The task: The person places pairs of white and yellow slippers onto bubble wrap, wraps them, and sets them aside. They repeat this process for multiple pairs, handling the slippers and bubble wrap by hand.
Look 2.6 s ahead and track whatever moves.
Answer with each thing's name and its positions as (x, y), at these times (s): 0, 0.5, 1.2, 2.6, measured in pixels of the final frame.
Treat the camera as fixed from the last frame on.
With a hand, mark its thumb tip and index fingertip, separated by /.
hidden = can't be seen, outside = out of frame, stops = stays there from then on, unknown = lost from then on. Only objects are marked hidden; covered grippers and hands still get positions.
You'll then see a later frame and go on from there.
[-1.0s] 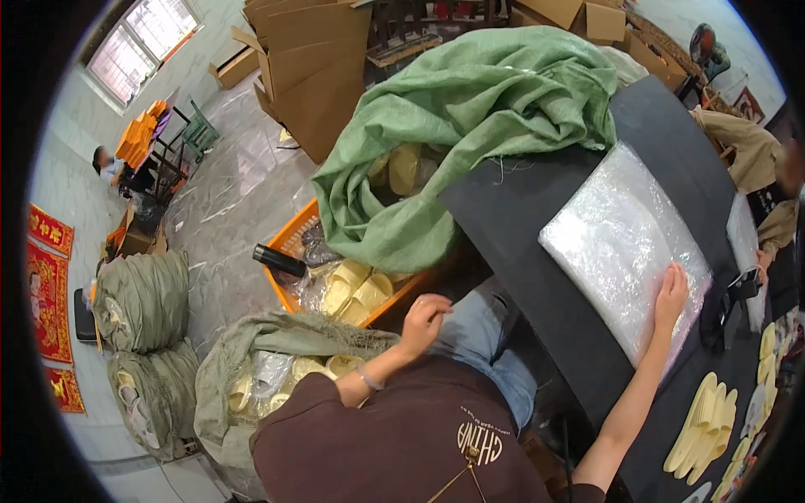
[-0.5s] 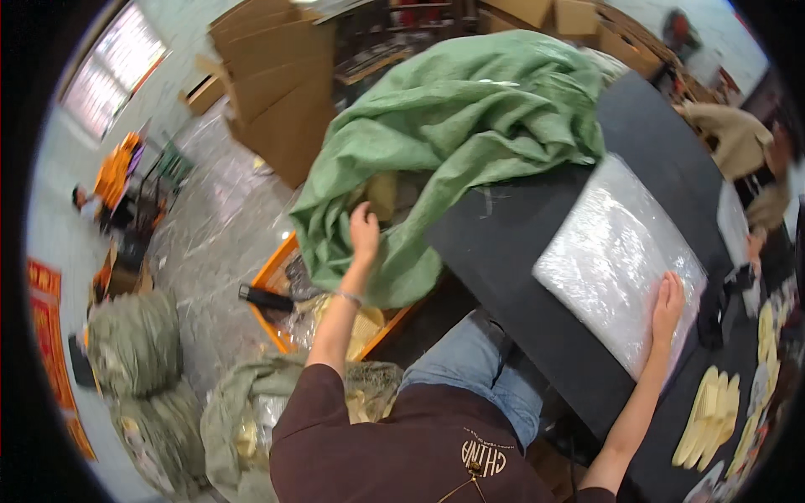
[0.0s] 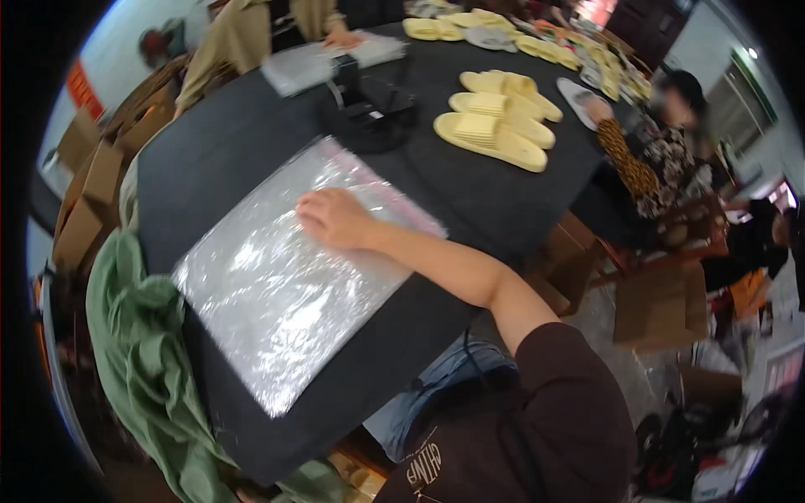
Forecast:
pair of yellow slippers in clear plastic bag: hidden hidden (69, 331) (306, 254)
left hand: (237, 450)/(237, 458) (228, 473)/(219, 473) unknown
right hand: (308, 223)/(304, 212) (307, 224)/(303, 212) (311, 168)/(289, 192) (366, 163)/(374, 184)

